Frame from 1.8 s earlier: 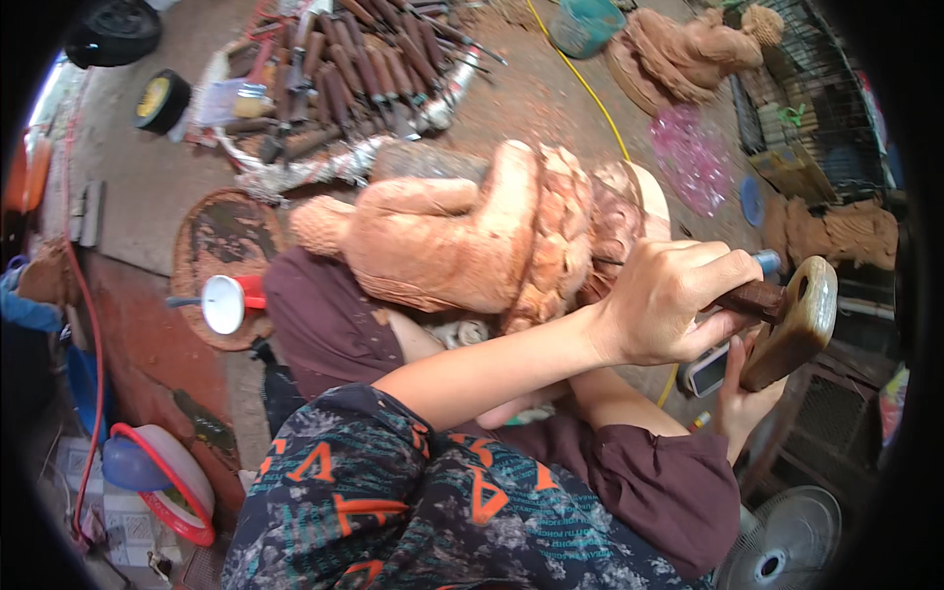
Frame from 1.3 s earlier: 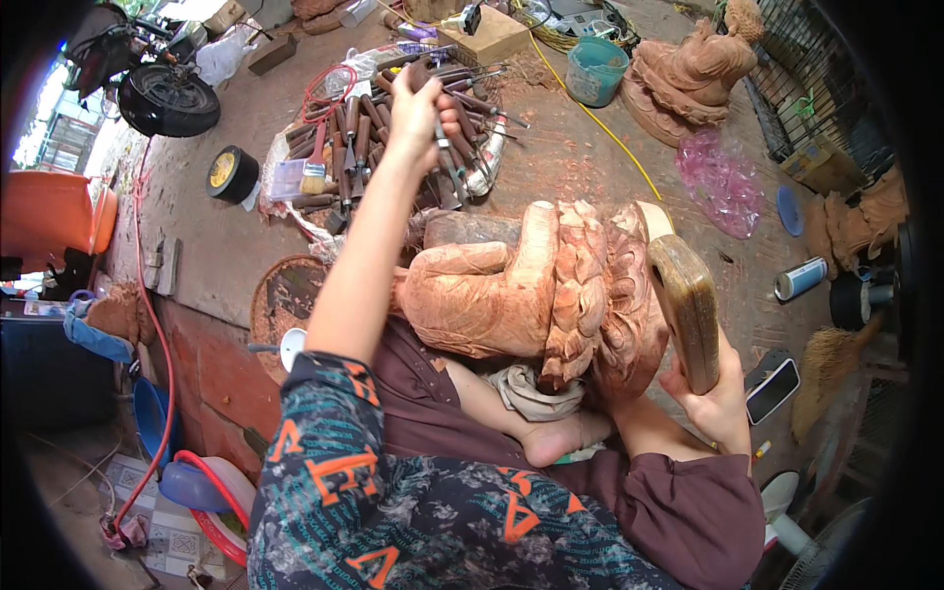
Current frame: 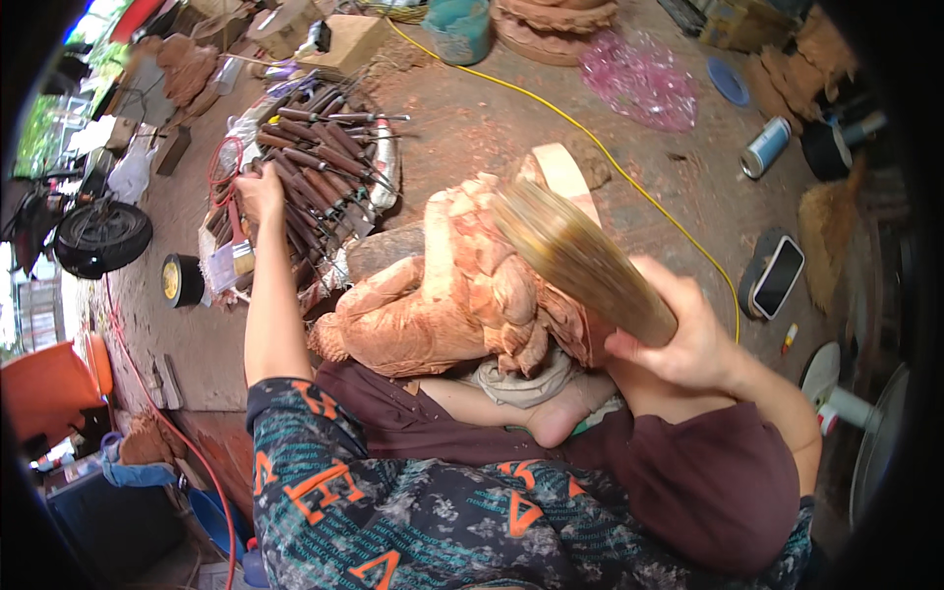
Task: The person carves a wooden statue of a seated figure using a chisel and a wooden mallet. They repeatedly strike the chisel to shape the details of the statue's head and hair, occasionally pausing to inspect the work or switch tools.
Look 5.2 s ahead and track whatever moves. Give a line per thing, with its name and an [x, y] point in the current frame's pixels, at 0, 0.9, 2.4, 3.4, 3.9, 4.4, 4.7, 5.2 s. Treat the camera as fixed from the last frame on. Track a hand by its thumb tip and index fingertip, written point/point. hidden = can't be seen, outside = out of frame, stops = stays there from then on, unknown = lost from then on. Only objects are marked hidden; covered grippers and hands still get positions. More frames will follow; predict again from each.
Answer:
flat wooden mallet with holes: [593, 268] [576, 106] [561, 396] [502, 367] [555, 370] [501, 360] [516, 375] [452, 402]
chisel with worn brown handle: hidden [479, 283] [483, 306] hidden hidden [415, 320] [400, 337] [404, 347]
left hand: [272, 157]/[257, 175] [514, 217]/[529, 228] [458, 244]/[472, 227] [429, 264]/[437, 205] [407, 291]/[415, 213] [393, 306]/[401, 233] [425, 302]/[437, 237] [455, 300]/[472, 244]
right hand: [612, 344]/[606, 264] [689, 269]/[715, 134] [695, 329]/[723, 221] [721, 298]/[717, 204] [694, 317]/[691, 206] [664, 340]/[610, 150] [666, 394]/[621, 169] [650, 315]/[588, 194]

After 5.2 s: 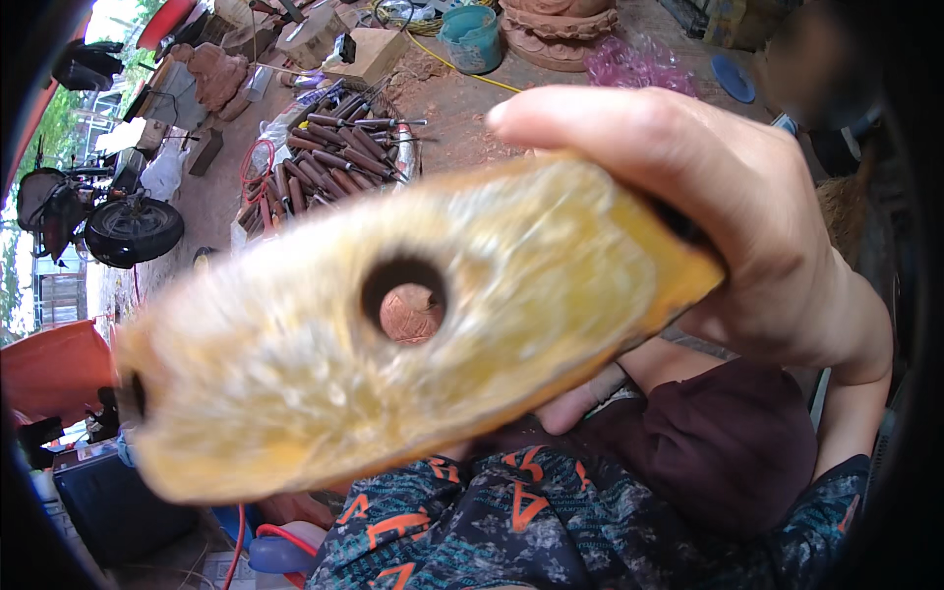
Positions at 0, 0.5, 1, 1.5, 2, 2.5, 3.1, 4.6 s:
flat wooden mallet with holes: [428, 324] [476, 279] outside outside [565, 17] outside outside [673, 54]
chisel with worn brown handle: [407, 313] [423, 256] [443, 190] [436, 192] [432, 198] [439, 146] [431, 145] [398, 226]
left hand: [452, 270]/[469, 225] [466, 261]/[488, 228] [478, 141]/[503, 176] [467, 155]/[488, 183] [469, 157]/[486, 181] [460, 101]/[492, 152] [468, 111]/[487, 150] [412, 163]/[441, 195]
right hand: [610, 264]/[519, 149] [662, 204]/[586, 135] [612, 120]/[608, 86] [636, 84]/[564, 18] [619, 66]/[543, 10] [614, 61]/[616, 40] [665, 53]/outside [669, 97]/[618, 42]

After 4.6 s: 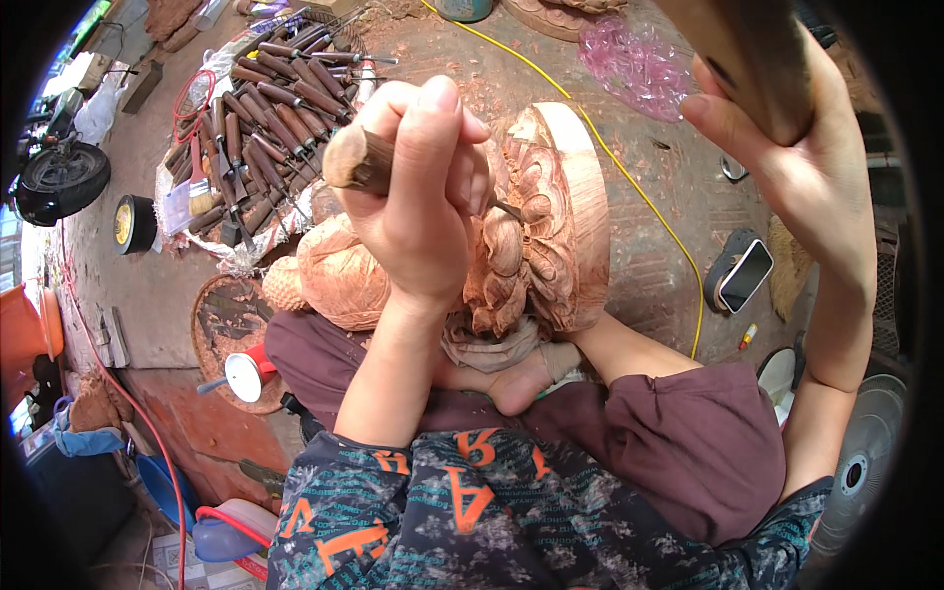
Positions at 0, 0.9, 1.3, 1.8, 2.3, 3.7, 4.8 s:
flat wooden mallet with holes: [752, 62] [687, 205] [717, 264] [728, 257] [692, 285] [631, 310] [579, 199]
chisel with worn brown handle: [386, 168] [443, 285] [392, 312] [617, 410] [273, 106] hidden hidden
left hand: [424, 81]/[454, 133] [502, 203]/[514, 229] [395, 255]/[455, 262] [642, 422]/[633, 391] [289, 118]/[272, 86] [324, 102]/[327, 99] [258, 128]/[248, 124]
right hand: [730, 96]/[699, 25] [713, 297]/[710, 207] [739, 354]/[751, 273] [734, 345]/[741, 276] [724, 346]/[722, 291] [678, 360]/[666, 296] [600, 296]/[586, 225]

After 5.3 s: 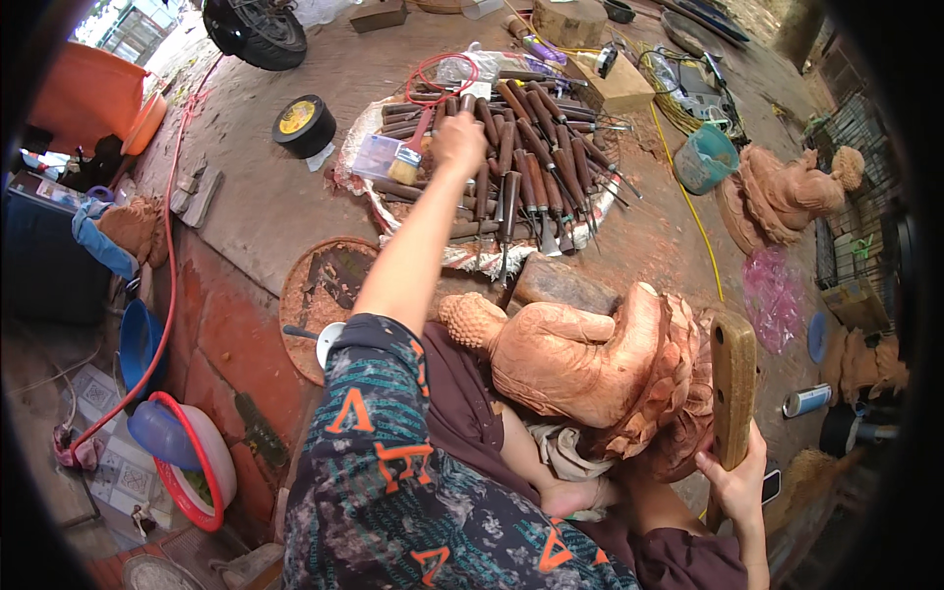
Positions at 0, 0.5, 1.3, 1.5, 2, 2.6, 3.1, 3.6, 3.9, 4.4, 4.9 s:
flat wooden mallet with holes: [732, 401] [727, 395] [721, 402] [722, 403] [726, 402] [728, 399] [732, 388] [825, 446] outside outside outside
narrow gouge with reddish-brown handle: hidden hidden hidden hidden hidden hidden hidden [780, 401] [668, 510] [666, 507] [678, 503]
left hand: [482, 129]/[473, 128] [505, 153]/[505, 140] [543, 151]/[527, 139] [538, 147]/[524, 133] [541, 155]/[532, 144] [522, 213]/[508, 215] [535, 178]/[513, 158] [722, 410]/[740, 382] [650, 577]/[665, 570] [655, 579]/[649, 559] [679, 574]/[668, 556]
right hand: [696, 456]/[716, 423] [694, 458]/[714, 417] [690, 463]/[710, 428] [690, 464]/[711, 431] [692, 463]/[712, 424] [693, 460]/[713, 424] [696, 455]/[718, 410] [764, 508]/[804, 469] [738, 555]/[765, 553] [730, 564]/[726, 582] [757, 564]/[745, 586]

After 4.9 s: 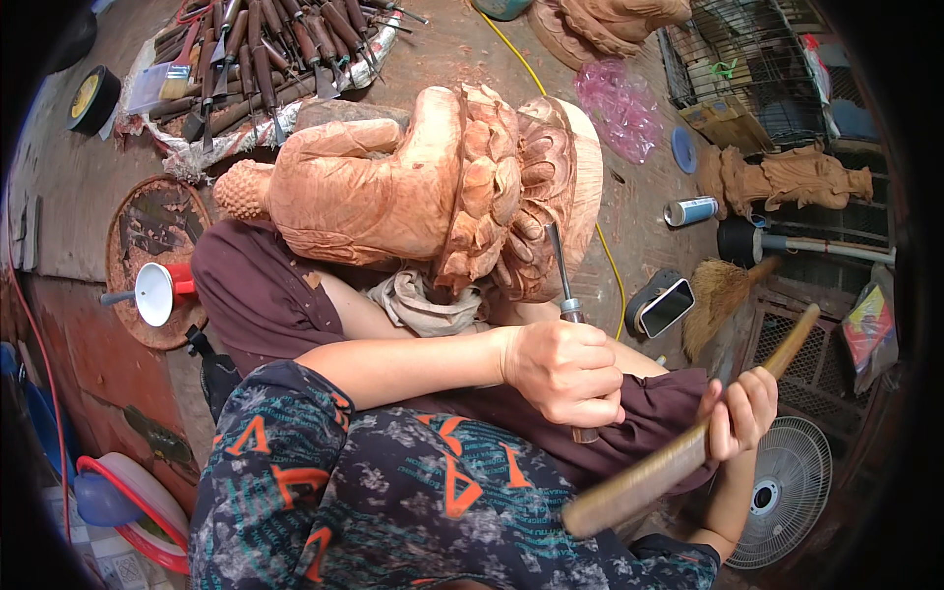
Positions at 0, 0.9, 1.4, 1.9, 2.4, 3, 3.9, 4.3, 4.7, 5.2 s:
flat wooden mallet with holes: [676, 457] [717, 467] [729, 445] [751, 420] [698, 361] [699, 456] [730, 407] [773, 421] [723, 433] [677, 468]
narrow gouge with reddish-brown handle: [572, 322] [602, 299] [608, 285] [604, 277] [587, 281] [598, 289] [597, 277] [606, 269] [590, 318] [589, 304]
left hand: [620, 408]/[593, 389] [680, 379]/[650, 362] [698, 357]/[662, 342] [702, 340]/[660, 330] [666, 344]/[648, 334] [682, 368]/[667, 351] [684, 332]/[648, 323] [687, 319]/[653, 308] [647, 392]/[617, 382] [641, 386]/[611, 373]
right hand: [715, 374]/[716, 402] [726, 351]/[746, 368] [728, 335]/[755, 348] [724, 322]/[750, 325] [706, 318]/[730, 308] [720, 346]/[744, 356] [726, 331]/[749, 330] [733, 326]/[757, 328] [728, 335]/[751, 341] [720, 364]/[735, 396]

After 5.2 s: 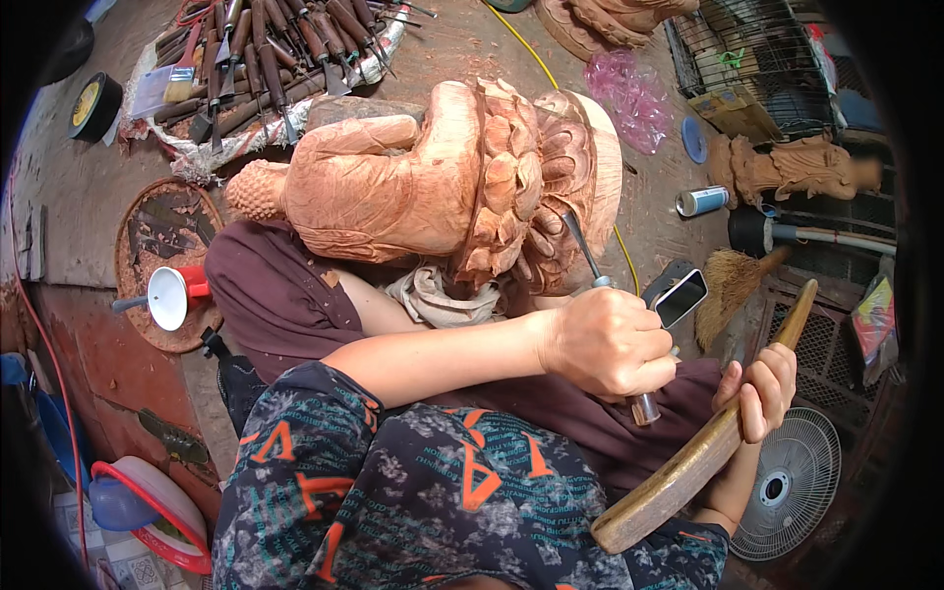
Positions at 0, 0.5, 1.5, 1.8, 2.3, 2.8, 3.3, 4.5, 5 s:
flat wooden mallet with holes: [693, 460] [685, 454] [714, 434] [723, 385] [797, 400] [786, 423] [777, 403] [832, 382] [817, 294]
narrow gouge with reddish-brown handle: [608, 299] [604, 311] [621, 289] [622, 264] [625, 277] [616, 258] [630, 268] [627, 248] [636, 237]
left hand: [659, 380]/[630, 367] [650, 386]/[626, 376] [699, 353]/[658, 343] [712, 310]/[671, 307] [711, 331]/[677, 328] [715, 301]/[672, 304] [721, 318]/[681, 311] [718, 279]/[674, 276] [719, 247]/[682, 243]
right hand: [735, 358]/[749, 389] [738, 352]/[750, 376] [741, 327]/[766, 333] [744, 315]/[761, 308] [745, 322]/[772, 310] [747, 325]/[777, 323] [753, 313]/[769, 312] [760, 322]/[783, 296] [755, 305]/[770, 293]

